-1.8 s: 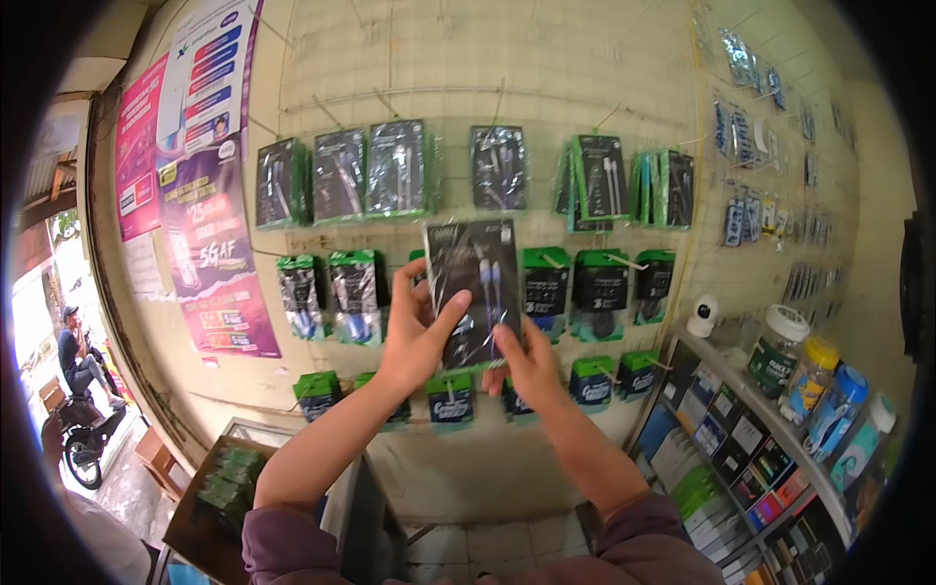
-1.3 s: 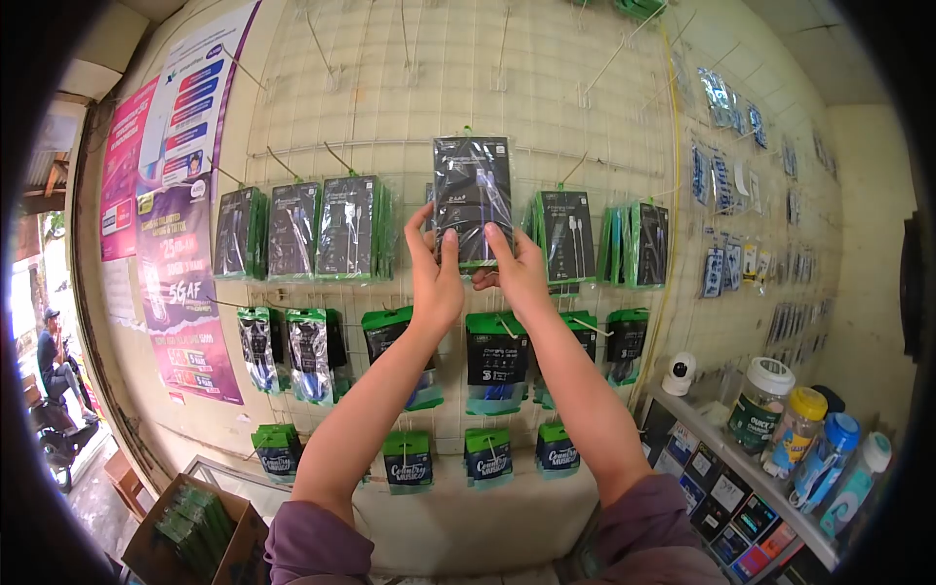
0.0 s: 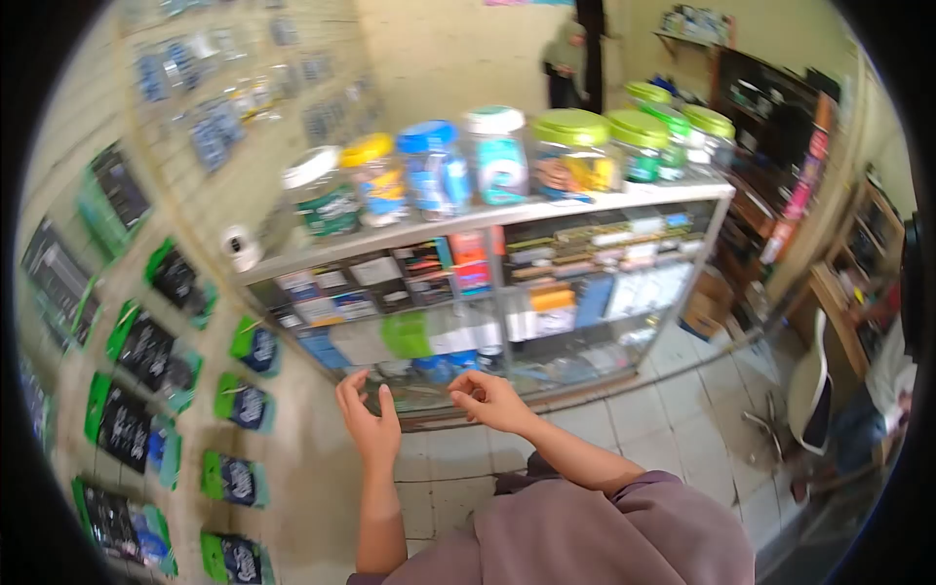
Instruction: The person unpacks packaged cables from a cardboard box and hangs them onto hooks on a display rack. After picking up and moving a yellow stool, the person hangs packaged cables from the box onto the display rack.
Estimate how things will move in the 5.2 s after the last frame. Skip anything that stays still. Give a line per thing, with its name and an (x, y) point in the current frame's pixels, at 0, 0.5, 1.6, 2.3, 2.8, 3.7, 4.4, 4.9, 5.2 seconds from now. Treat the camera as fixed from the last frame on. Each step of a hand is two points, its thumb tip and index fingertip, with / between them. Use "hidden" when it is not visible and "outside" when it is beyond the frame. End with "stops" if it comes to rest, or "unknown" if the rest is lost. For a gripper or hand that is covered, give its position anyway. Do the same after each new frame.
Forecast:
clear plastic tub of packets: hidden hidden hidden (456, 220) (456, 220) (456, 220) (456, 220) (452, 220) (434, 195)
left hand: (386, 391)/(368, 375) (688, 396)/(687, 380) (708, 254)/(704, 252) (658, 182)/(653, 182) (632, 162)/(627, 163) (561, 152)/(557, 155) (479, 198)/(481, 211) (473, 212)/(470, 220) (448, 187)/(440, 194)
right hand: (455, 396)/(454, 389) (723, 395)/(722, 397) (738, 263)/(737, 265) (684, 176)/(684, 177) (652, 155)/(651, 156) (558, 133)/(558, 134) (454, 164)/(449, 166) (437, 196)/(430, 201) (434, 175)/(429, 177)

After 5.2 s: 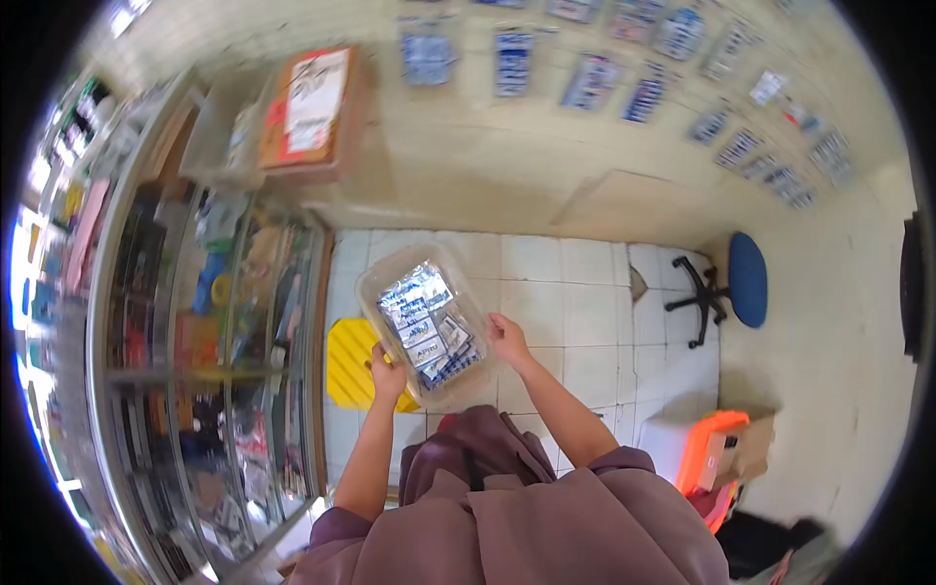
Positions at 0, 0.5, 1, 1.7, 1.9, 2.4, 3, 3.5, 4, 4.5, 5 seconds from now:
clear plastic tub of packets: (427, 325) (633, 307) (734, 298) (756, 272) (755, 270) (750, 268) (750, 268) hidden hidden hidden hidden
yellow plastic stool: (360, 366) (360, 366) (360, 366) (360, 366) (360, 366) (360, 366) (360, 366) (360, 366) (381, 350) (385, 468) outside
left hand: (399, 361)/(384, 341) (611, 311)/(608, 289) (729, 293)/(724, 278) (761, 269)/(755, 256) (758, 266)/(753, 253) (730, 273)/(722, 266) (587, 405)/(572, 406) (417, 421)/(410, 425) (381, 402)/(382, 405) (410, 581)/(408, 572) outside
right hand: (486, 330)/(486, 314) (673, 339)/(677, 330) (758, 324)/(758, 320) (771, 292)/(771, 289) (772, 289)/(771, 284) (757, 266)/(758, 260) (635, 330)/(629, 322) (433, 343)/(427, 334) (375, 345)/(378, 324) (379, 503)/(377, 493) outside

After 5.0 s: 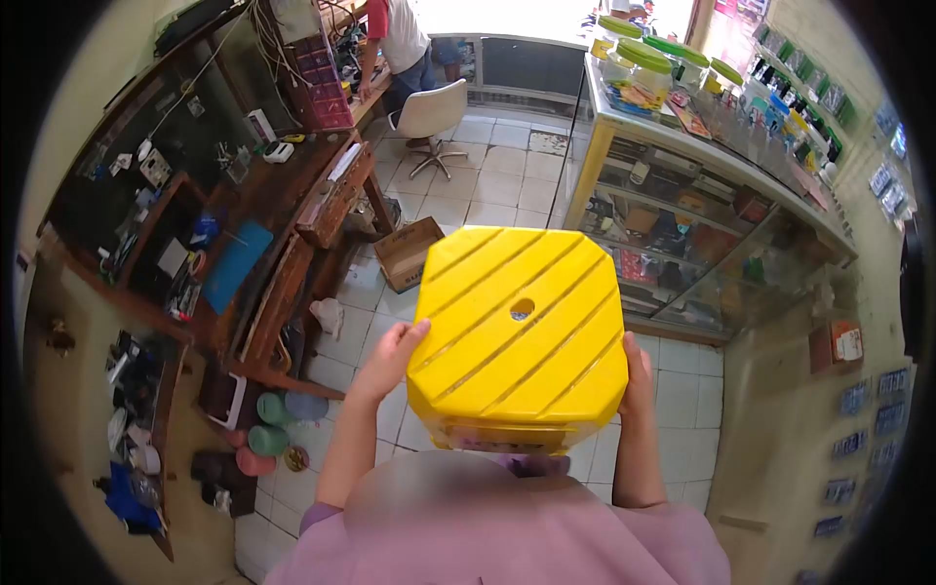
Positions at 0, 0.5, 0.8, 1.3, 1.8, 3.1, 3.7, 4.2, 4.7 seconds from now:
yellow plastic stool: (518, 331) (433, 197) (443, 149) (473, 102) (531, 84) (650, 185) (645, 206) (643, 205) (641, 193)
left hand: (420, 322)/(426, 332) (338, 139)/(352, 153) (363, 86)/(375, 95) (404, 46)/(417, 51) (484, 32)/(487, 38) (652, 132)/(650, 139) (650, 159)/(648, 164) (648, 159)/(649, 159) (641, 124)/(639, 126)
right hand: (628, 335)/(602, 329) (477, 152)/(464, 158) (465, 98)/(464, 103) (476, 48)/(483, 51) (547, 45)/(553, 50) (663, 153)/(664, 165) (659, 177)/(661, 189) (653, 180)/(659, 194) (659, 154)/(673, 160)

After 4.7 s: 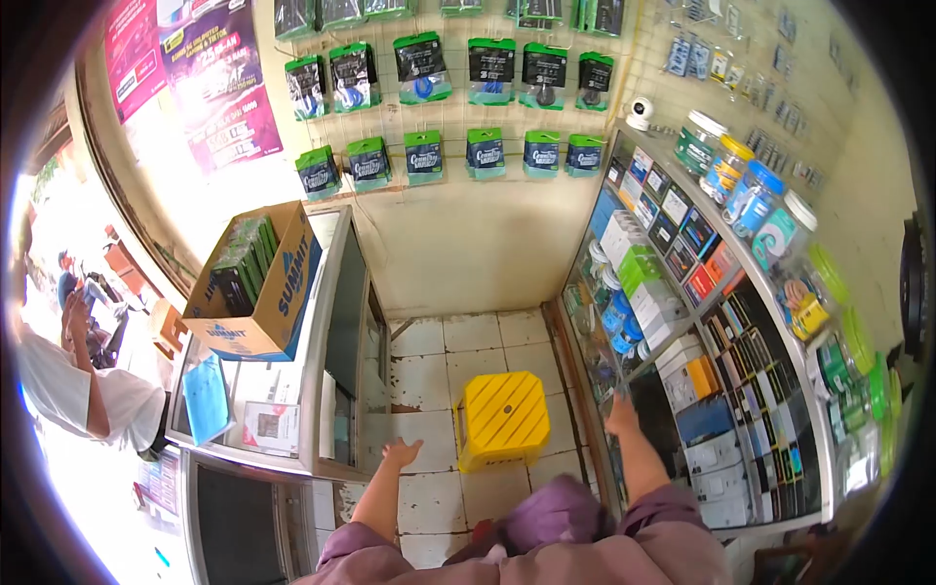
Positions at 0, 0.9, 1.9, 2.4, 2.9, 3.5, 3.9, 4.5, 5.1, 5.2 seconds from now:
black and green cable pack: hidden hidden hidden hidden hidden (222, 255) (266, 115) (416, 62) outside outside
left hand: (423, 442)/(399, 439) (442, 266)/(431, 259) (364, 234)/(353, 234) (314, 274)/(305, 272) (231, 247)/(224, 240) (214, 269)/(212, 263) (266, 128)/(253, 126) (419, 51)/(399, 59) outside outside
right hand: (606, 418)/(619, 391) (522, 254)/(509, 240) (521, 203)/(505, 194) (399, 210)/(381, 208) (242, 246)/(233, 242) (232, 263)/(222, 249) (272, 116)/(275, 106) (432, 64)/(434, 70) outside outside

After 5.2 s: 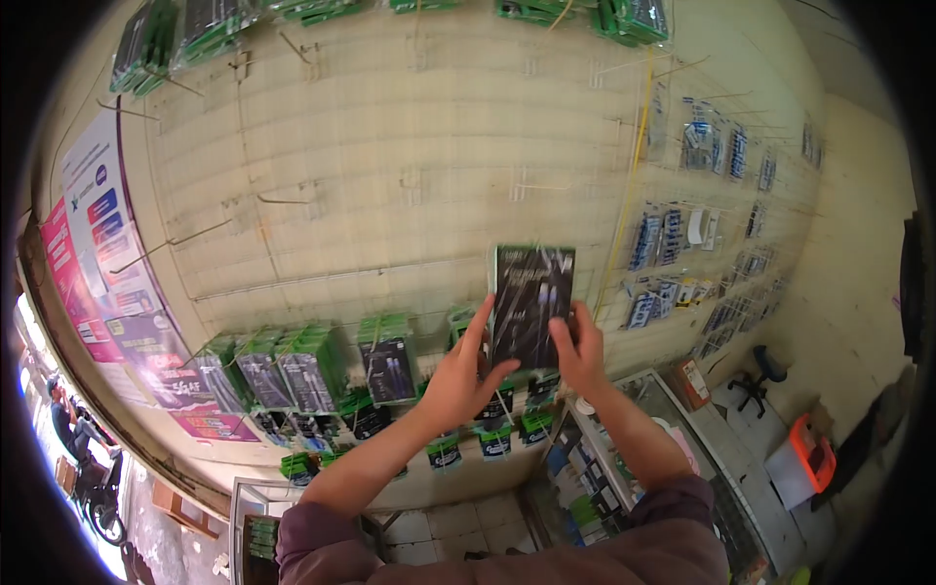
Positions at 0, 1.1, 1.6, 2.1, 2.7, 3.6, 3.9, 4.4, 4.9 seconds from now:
black and green cable pack: (531, 306) (517, 231) stops
black and green cable pack: hidden hidden hidden hidden hidden (262, 562) (305, 563) (406, 495) (549, 368)
left hand: (509, 367)/(480, 298) (508, 270)/(487, 221) (461, 409)/(455, 392) outside (281, 578)/(277, 573) (270, 573)/(262, 569) (304, 564)/(292, 558) (397, 496)/(372, 472) (530, 409)/(506, 364)
right hand: (552, 321)/(554, 310) (526, 237)/(530, 241) (499, 347)/(499, 332) (357, 566)/(356, 558) (278, 556)/(275, 552) (272, 563)/(263, 552) (325, 558)/(316, 544) (423, 501)/(421, 490) (560, 395)/(563, 365)

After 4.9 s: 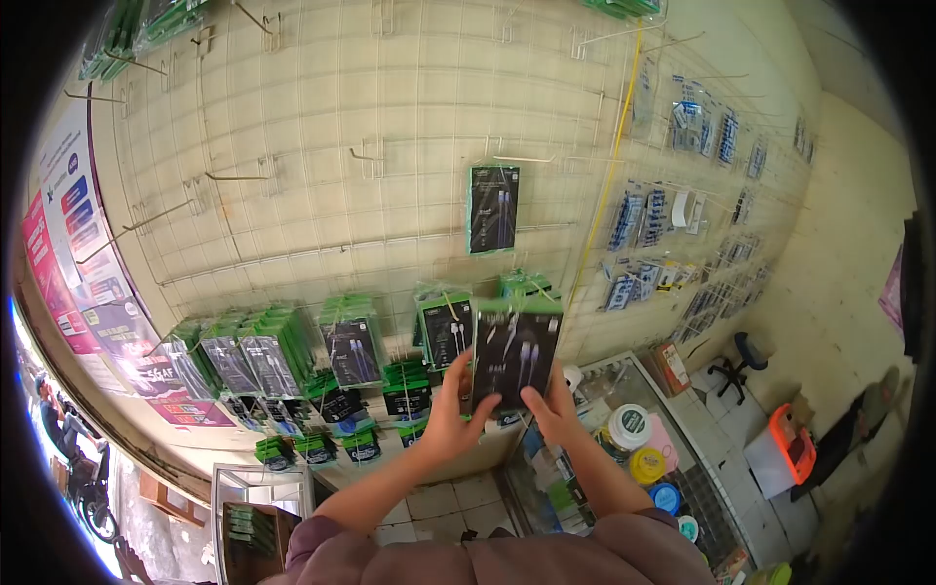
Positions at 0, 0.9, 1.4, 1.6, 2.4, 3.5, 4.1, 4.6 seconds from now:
black and green cable pack: (515, 355) (515, 215) (491, 212) stops
black and green cable pack: hidden hidden hidden hidden hidden (241, 554) (291, 549) (366, 428)
left hand: (494, 399)/(468, 349) (511, 255)/(478, 206) (444, 342)/(436, 307) (364, 471)/(366, 456) outside (244, 563)/(234, 558) (269, 543)/(259, 539) (373, 485)/(352, 445)
right hand: (526, 385)/(531, 351) (534, 246)/(526, 247) (525, 270)/(545, 256) (448, 392)/(452, 371) (293, 565)/(292, 565) (246, 553)/(240, 544) (310, 555)/(307, 549) (385, 443)/(382, 425)

